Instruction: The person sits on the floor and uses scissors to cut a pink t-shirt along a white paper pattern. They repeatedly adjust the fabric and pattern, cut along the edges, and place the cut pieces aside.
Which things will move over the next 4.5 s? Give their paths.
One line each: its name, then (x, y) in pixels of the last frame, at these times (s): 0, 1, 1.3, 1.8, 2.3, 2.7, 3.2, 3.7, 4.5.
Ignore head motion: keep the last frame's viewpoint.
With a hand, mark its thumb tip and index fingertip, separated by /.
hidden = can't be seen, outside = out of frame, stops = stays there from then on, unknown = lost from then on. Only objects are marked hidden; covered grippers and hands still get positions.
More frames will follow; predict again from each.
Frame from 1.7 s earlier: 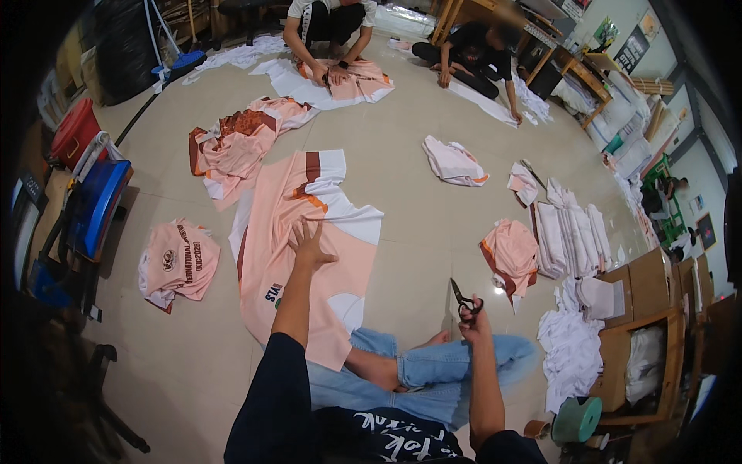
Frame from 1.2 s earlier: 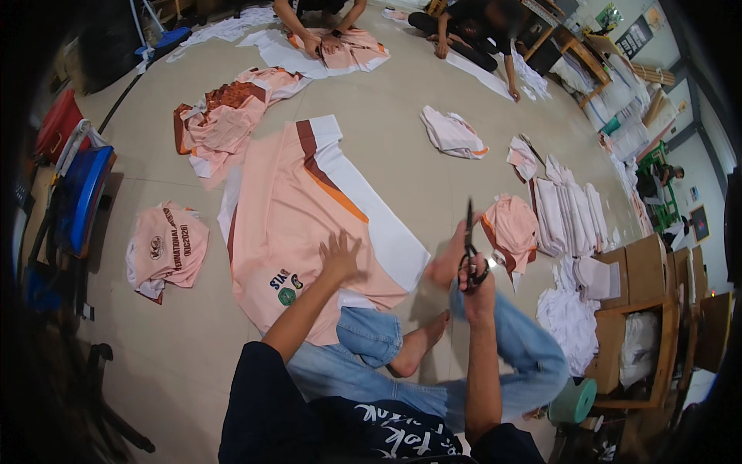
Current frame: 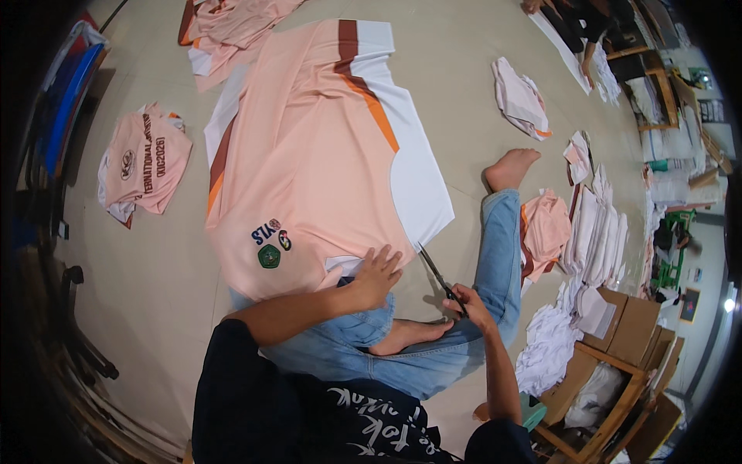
black scissors: (445, 287) (439, 285) (440, 286) (434, 279) (422, 262) (415, 252) (404, 236) (394, 227) (383, 204)
pink t-shirt panel with logos: (315, 162) (304, 165) (301, 166) (299, 167) (299, 165) (303, 161) stops
left hand: (381, 308)/(400, 270) (383, 319)/(400, 287) (386, 316)/(404, 283) (383, 317)/(400, 287) (384, 316)/(403, 288) (383, 319)/(402, 289) stops
right hand: (443, 301)/(452, 301) (439, 304)/(453, 304) (438, 305)/(452, 306) (429, 295)/(443, 298) (416, 279)/(429, 285) (407, 267)/(420, 276) (396, 250)/(405, 262) (383, 237)/(392, 254) (372, 208)/(375, 229)

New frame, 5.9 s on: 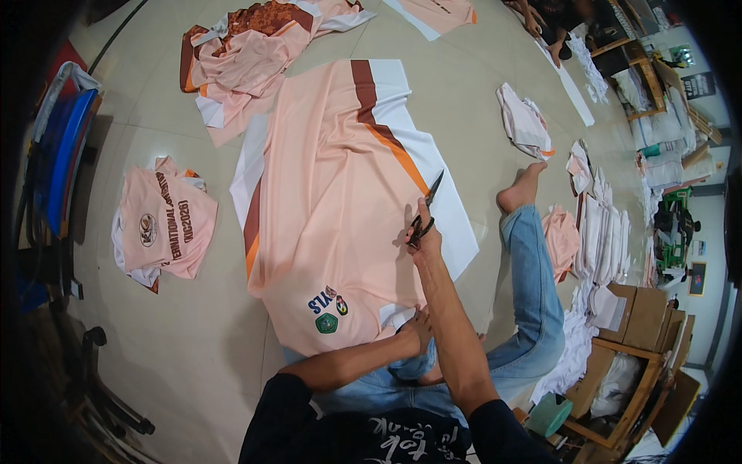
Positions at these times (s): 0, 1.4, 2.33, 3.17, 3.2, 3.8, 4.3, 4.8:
black scissors: (425, 211) (513, 296) (513, 296) (513, 296) (513, 296) (475, 283) stops
pink t-shirt panel with logos: (340, 211) (421, 250) (407, 287) (441, 342) (426, 331) (357, 242) (352, 238) (349, 234)
angular white fabric offcut: (452, 226) (456, 314) (534, 389) stops
left hand: (426, 355)/(433, 325) (474, 330)/(469, 331) (425, 429)/(422, 413) outside outside (422, 235)/(419, 210) (421, 213)/(422, 193) (423, 224)/(443, 183)
right hand: (424, 197)/(419, 224) (454, 329)/(467, 309) (434, 302)/(409, 309) (524, 318)/(514, 314) (507, 320)/(496, 318) (470, 305)/(478, 301) stops

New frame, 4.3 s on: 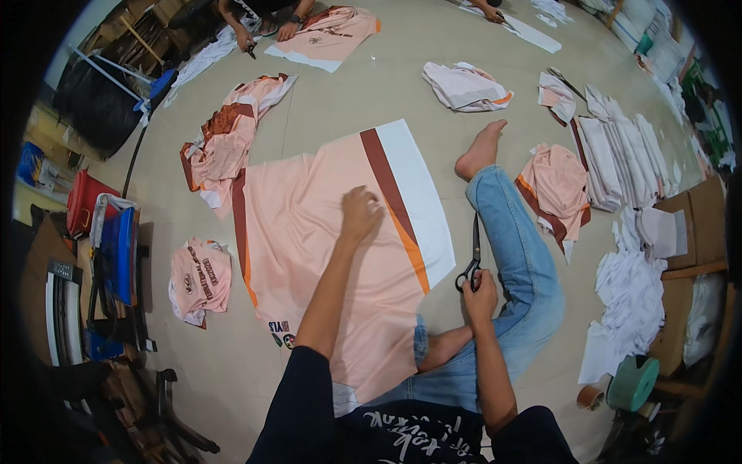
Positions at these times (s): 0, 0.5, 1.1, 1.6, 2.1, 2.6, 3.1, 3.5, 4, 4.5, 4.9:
black scissors: (474, 259) (469, 258) (475, 260) (465, 280) (451, 292) (450, 291) (442, 279) (434, 270) (424, 254) (412, 240) (405, 229)
pink t-shirt panel with logos: (339, 255) (332, 252) (334, 258) (328, 269) stops
left hand: (383, 213)/(376, 196) (389, 222)/(387, 180) (328, 198)/(305, 180) (392, 262)/(364, 226) (411, 280)/(384, 231) (412, 281)/(382, 233) stops
right hand: (468, 281)/(477, 276) (463, 281)/(472, 276) (465, 279)/(478, 277) (463, 293)/(467, 297) (444, 311)/(457, 312) (440, 306)/(454, 309) (430, 295)/(446, 299) (420, 286)/(438, 290) (410, 269)/(429, 276) (400, 255)/(418, 259) (390, 240)/(409, 247)

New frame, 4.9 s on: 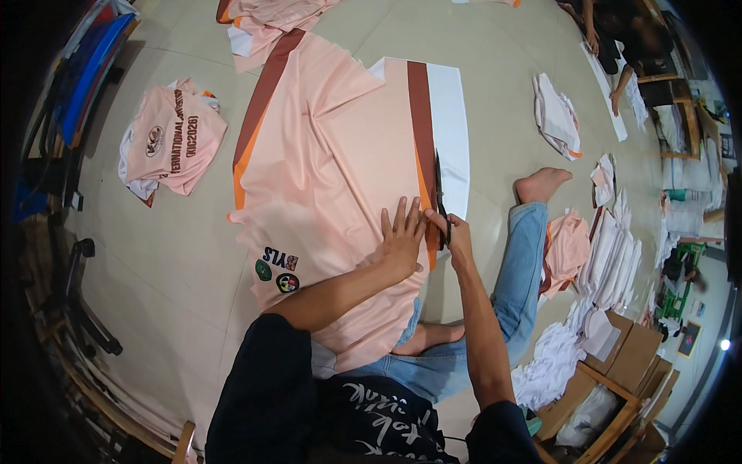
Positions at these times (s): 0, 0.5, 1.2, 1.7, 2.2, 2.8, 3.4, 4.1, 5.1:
black scissors: (441, 203) (442, 172) (441, 142) (442, 129) (440, 111) (462, 127) (481, 269) stops
pink t-shirt panel with logos: (337, 200) (338, 198) (339, 196) (338, 193) (339, 189) (344, 190) (343, 197) (371, 214) (542, 259)
long white fabric strip: hidden (450, 146) (450, 146) (450, 146) (450, 146) (467, 164) (429, 210) (518, 393) (518, 393)
right hand: (430, 211)/(441, 227) (433, 180)/(443, 197) (431, 146)/(439, 166) (431, 134)/(440, 154) (432, 111)/(440, 134) (452, 129)/(463, 148) (464, 282)/(475, 290) (534, 406)/(540, 393) (516, 324)/(536, 311)

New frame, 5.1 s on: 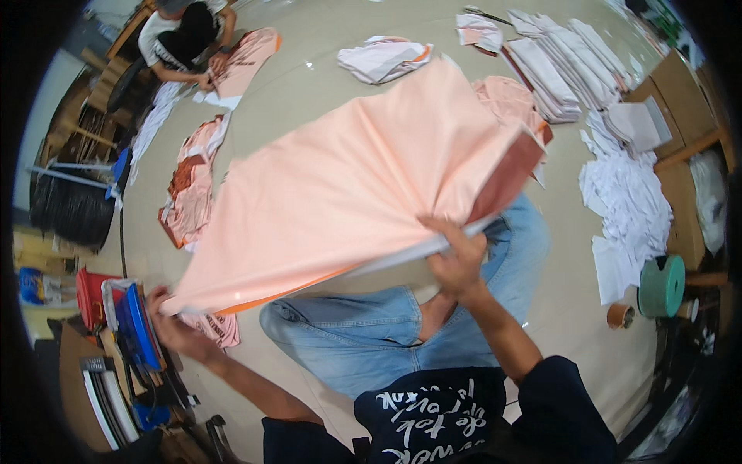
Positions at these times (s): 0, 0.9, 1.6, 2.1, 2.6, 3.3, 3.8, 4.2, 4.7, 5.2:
black scissors: (440, 215) (440, 215) (440, 215) (440, 215) (440, 215) (440, 215) (440, 215) (445, 211) (446, 232) (427, 235)
pink t-shirt panel with logos: (359, 191) (321, 218) (310, 219) (357, 319) (315, 228) (279, 218) (280, 230) (290, 226) (282, 233) (278, 236)
left hand: (162, 310)/(163, 293) (396, 286)/(381, 252) (407, 237)/(391, 223) (210, 326)/(223, 314) (156, 310)/(160, 303) (320, 268)/(286, 245) (350, 195)/(329, 177) (357, 238)/(329, 211) (373, 262)/(340, 233) (381, 265)/(344, 233)
right hand: (432, 242)/(422, 219) (406, 312)/(406, 296) (430, 283)/(433, 275) (427, 274)/(431, 256) (416, 242)/(422, 217) (420, 245)/(420, 245) (417, 258)/(419, 256) (452, 237)/(458, 226) (453, 254)/(465, 249) (439, 245)/(448, 239)

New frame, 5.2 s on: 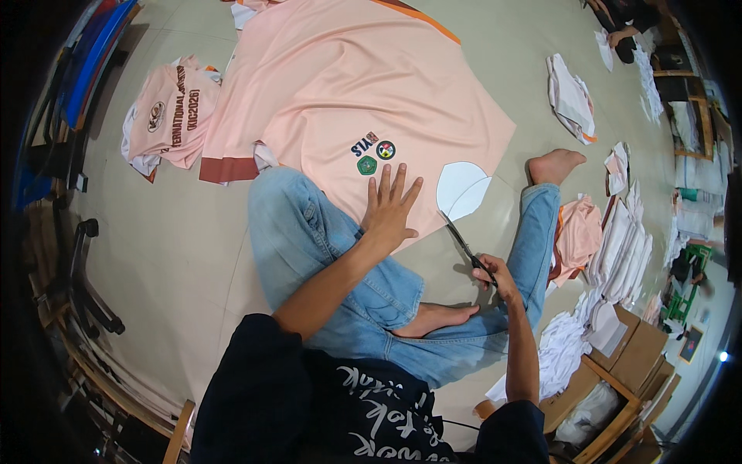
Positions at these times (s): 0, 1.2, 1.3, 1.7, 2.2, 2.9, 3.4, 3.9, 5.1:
black scissors: (470, 253) (465, 247) (463, 248) (460, 251) (449, 249) (433, 238) (427, 228) (428, 222) (426, 246)
right hand: (471, 272)/(478, 272) (460, 264)/(478, 270) (458, 265)/(476, 271) (455, 268)/(469, 276) (440, 264)/(447, 275) (423, 247)/(424, 265) (417, 233)/(418, 256) (417, 224)/(414, 245) (421, 253)/(418, 272)

